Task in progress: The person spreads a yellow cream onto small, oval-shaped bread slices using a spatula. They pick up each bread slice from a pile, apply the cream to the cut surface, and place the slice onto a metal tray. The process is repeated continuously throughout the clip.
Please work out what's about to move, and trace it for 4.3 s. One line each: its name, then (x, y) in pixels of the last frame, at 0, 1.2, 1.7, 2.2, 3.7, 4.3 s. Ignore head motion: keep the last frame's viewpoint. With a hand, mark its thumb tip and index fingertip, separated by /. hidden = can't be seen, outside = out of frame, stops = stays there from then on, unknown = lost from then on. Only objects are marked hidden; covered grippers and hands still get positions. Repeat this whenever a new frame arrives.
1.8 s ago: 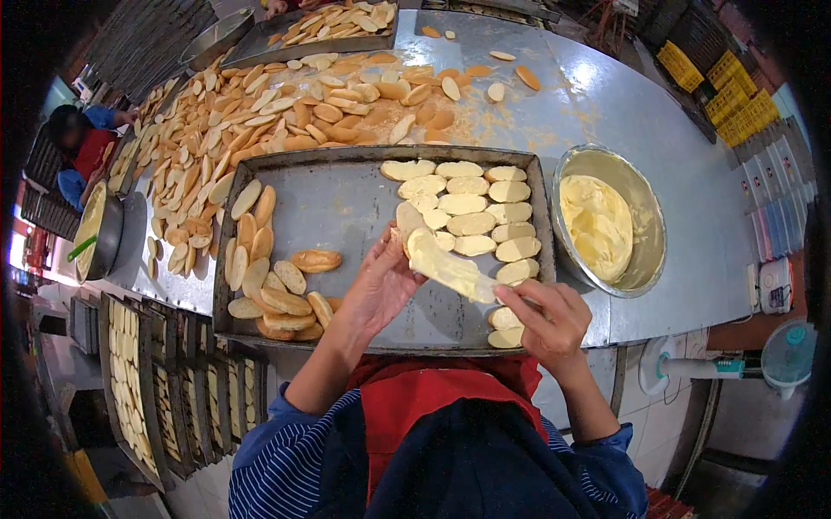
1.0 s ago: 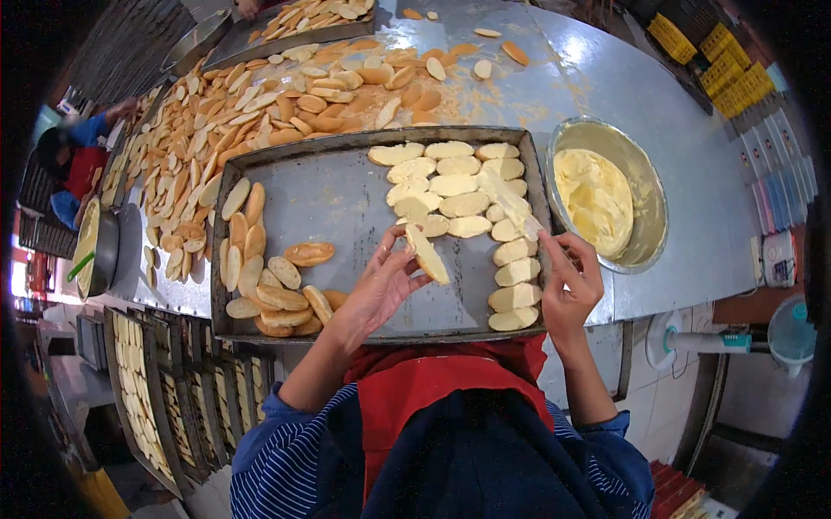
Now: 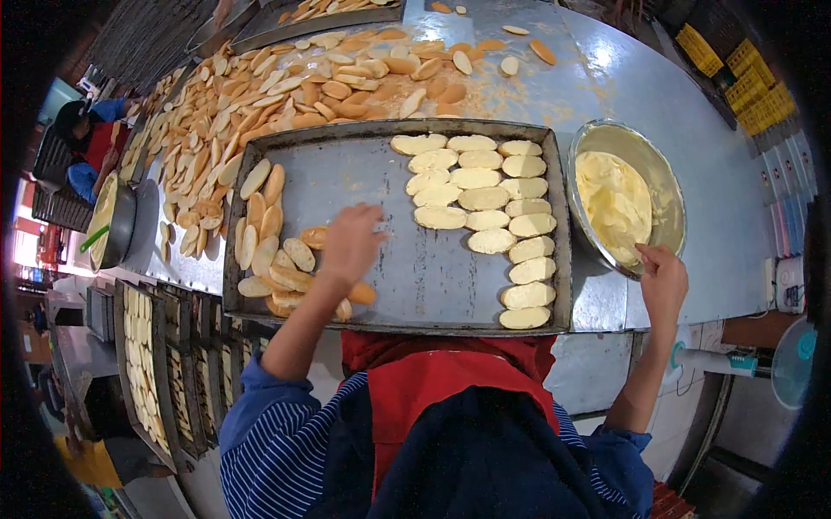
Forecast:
cream-coated spatula: (630, 240) (610, 224) (551, 201) (493, 237) (568, 218) (632, 245)
oval bread slice: (316, 237) (388, 220) (466, 208) (452, 203) (430, 249) (442, 240)
left hand: (385, 240)/(378, 220) (373, 221)/(384, 203) (435, 205)/(456, 193) (427, 197)/(446, 189) (415, 264)/(409, 238) (329, 240)/(310, 226)
right hand: (649, 264)/(642, 245) (633, 240)/(626, 231) (577, 255)/(572, 229) (552, 290)/(533, 256) (597, 282)/(593, 247) (651, 256)/(643, 239)

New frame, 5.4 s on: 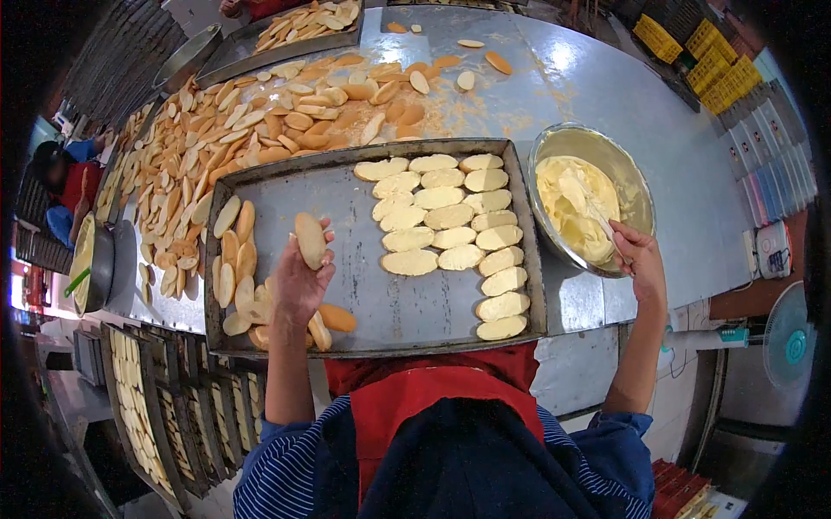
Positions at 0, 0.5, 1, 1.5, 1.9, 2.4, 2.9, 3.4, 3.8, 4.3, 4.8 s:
cream-coated spatula: (591, 210) (498, 230) (459, 247) (440, 271) (455, 272) (466, 219) (551, 232) (588, 219) (586, 242) (609, 229) (609, 218)
oval bread slice: (309, 240) (375, 237) (403, 245) (381, 238) (384, 238) (411, 266) (456, 287) (463, 279) stops
oval bread slice: (318, 331) (318, 331) (318, 331) (318, 331) (318, 331) (318, 331) (318, 331) (318, 331) (318, 331) (306, 325) (309, 257)
left hand: (299, 237)/(323, 222) (354, 233)/(383, 223) (383, 245)/(403, 225) (369, 240)/(378, 218) (370, 239)/(372, 213) (403, 267)/(407, 237) (448, 300)/(443, 274) (434, 283)/(426, 261) (287, 288)/(286, 273) (303, 320)/(308, 297) (309, 270)/(308, 256)
right hand: (614, 233)/(607, 223) (539, 262)/(529, 248) (502, 296)/(493, 266) (519, 305)/(490, 280) (516, 304)/(494, 285) (518, 266)/(499, 236) (570, 287)/(572, 261) (609, 269)/(608, 242) (600, 246)/(591, 236) (628, 240)/(623, 229) (626, 239)/(623, 227)

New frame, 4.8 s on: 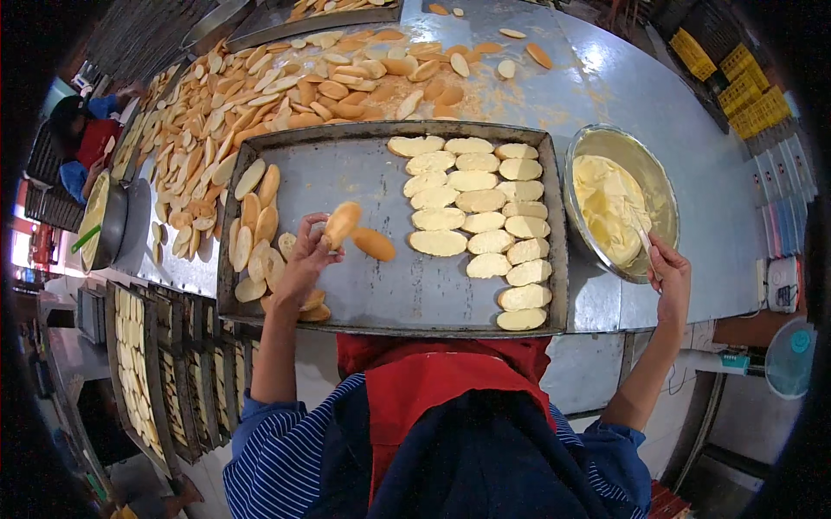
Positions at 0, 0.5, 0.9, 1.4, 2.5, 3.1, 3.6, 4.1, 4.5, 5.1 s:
cream-coated spatula: (636, 223) (554, 224) (511, 231) (480, 217) (468, 261) (529, 195) (586, 222) (600, 228) (616, 249) (610, 210)
oval bread slice: (341, 224) (362, 212) (392, 219) (429, 216) (407, 202) (453, 283) (456, 291) (476, 285) stops
left hand: (332, 240)/(332, 226) (348, 220)/(373, 214) (372, 219)/(403, 211) (409, 224)/(434, 211) (393, 214)/(402, 193) (445, 285)/(452, 270) (435, 306)/(445, 280) (453, 298)/(457, 267) (369, 246)/(365, 230) (368, 268)/(380, 240)
right hand: (651, 246)/(649, 235) (582, 261)/(574, 247) (547, 267)/(539, 253) (525, 267)/(519, 245) (532, 296)/(515, 277) (565, 249)/(557, 218) (602, 281)/(604, 251) (615, 281)/(619, 256) (628, 258)/(622, 246) (634, 225)/(627, 218)

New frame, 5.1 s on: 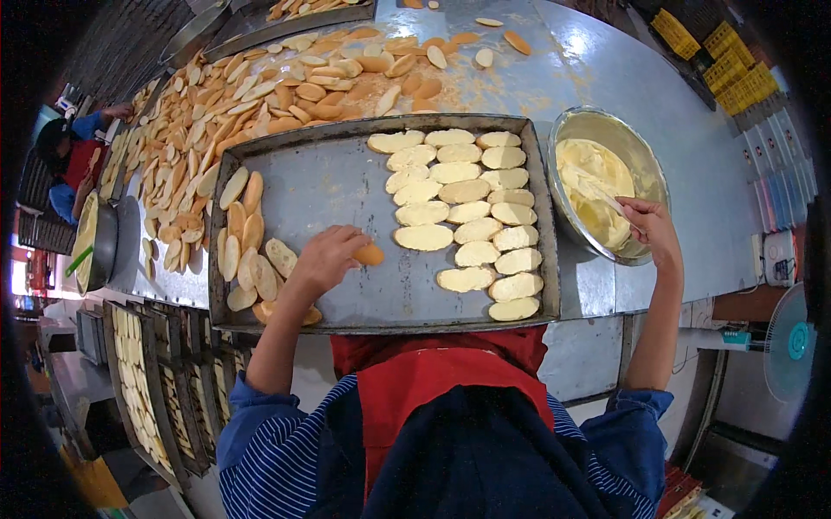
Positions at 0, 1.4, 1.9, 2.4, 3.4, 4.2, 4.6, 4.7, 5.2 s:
cream-coated spatula: (599, 193) (491, 227) (471, 223) (532, 199) (611, 231) (617, 202) (582, 197) (549, 198) (490, 203)
oval bread slice: (365, 253) (424, 205) (447, 234) (404, 265) (426, 262) stops
oval bread slice: (264, 276) (264, 276) (264, 276) (264, 276) (264, 276) (312, 241) (345, 218) (368, 215) (407, 212)
left hand: (357, 267)/(367, 238) (402, 200)/(419, 188) (421, 215)/(431, 197) (395, 270)/(388, 243) (368, 256)/(356, 233) (281, 249)/(267, 227) (344, 214)/(346, 205) (359, 206)/(373, 198) (389, 208)/(411, 195)
right hand: (624, 207)/(616, 201) (554, 272)/(535, 246) (527, 261)/(510, 240) (571, 259)/(563, 227) (626, 240)/(619, 225) (638, 220)/(632, 211) (611, 228)/(603, 216) (586, 237)/(578, 223) (522, 247)/(517, 228)

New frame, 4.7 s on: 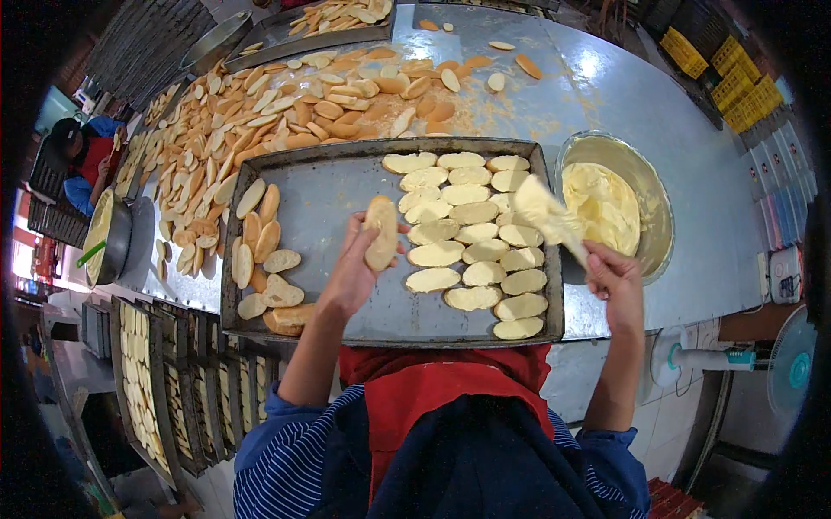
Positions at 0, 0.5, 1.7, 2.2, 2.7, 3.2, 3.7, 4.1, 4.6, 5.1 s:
cream-coated spatula: (554, 221) (496, 225) (468, 243) (509, 226) (565, 235) (576, 234) (628, 236) (624, 233) (604, 239) (606, 230)
oval bread slice: (380, 232) (416, 231) (433, 245) (425, 266) (439, 322) (469, 322) stops
oval bread slice: (282, 261) (282, 261) (282, 261) (282, 261) (282, 261) (282, 261) (282, 261) (282, 261) (288, 231) (394, 223)
left hand: (372, 224)/(385, 216) (400, 226)/(422, 215) (413, 234)/(428, 216) (416, 268)/(413, 245) (421, 333)/(416, 308) (441, 328)/(438, 311) (409, 294)/(392, 282) (286, 263)/(288, 246) (291, 240)/(286, 227) (380, 223)/(393, 209)
right hand: (589, 258)/(582, 245) (527, 267)/(522, 249) (523, 283)/(504, 261) (558, 284)/(545, 252) (591, 288)/(590, 263) (597, 283)/(599, 261) (639, 266)/(640, 245) (645, 245)/(634, 231) (626, 246)/(619, 239) (622, 250)/(614, 237)

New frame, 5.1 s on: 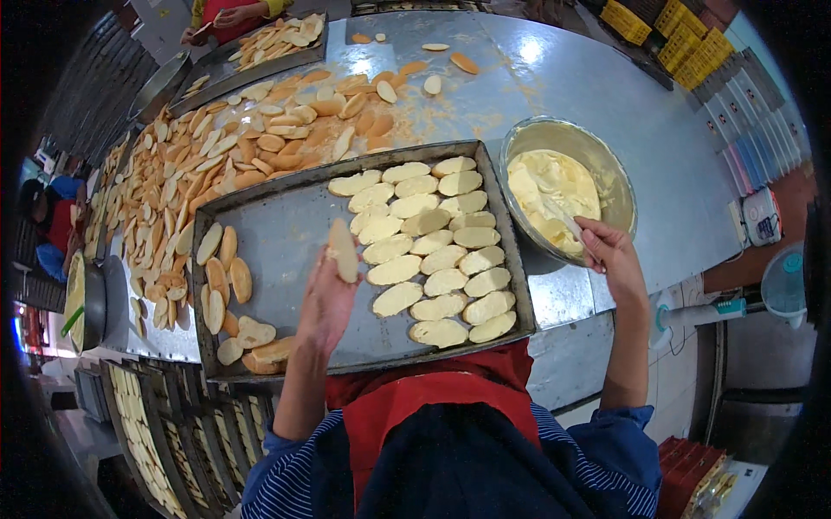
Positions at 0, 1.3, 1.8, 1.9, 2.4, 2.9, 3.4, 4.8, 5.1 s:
cream-coated spatula: (561, 215) (436, 273) (417, 217) (440, 217) (504, 225) (507, 227) (541, 221) (520, 208) (417, 237)
oval bread slice: (343, 250) (357, 243) (382, 268) (369, 275) (377, 335) (385, 322) stops
oval bread slice: (274, 350) (274, 350) (274, 350) (274, 350) (274, 350) (274, 350) (278, 344) (349, 248) (393, 253)
left hand: (331, 252)/(343, 234) (350, 250)/(359, 231) (369, 270)/(379, 246) (356, 275)/(369, 251) (373, 347)/(365, 322) (379, 335)/(369, 312) (284, 357)/(281, 331) (331, 258)/(349, 232) (370, 248)/(391, 230)
right hand: (581, 233)/(571, 221) (504, 301)/(476, 284) (485, 261)/(459, 235) (497, 260)/(473, 233) (544, 282)/(530, 250) (547, 286)/(534, 252) (561, 264)/(558, 242) (559, 239)/(550, 223) (486, 280)/(464, 254)

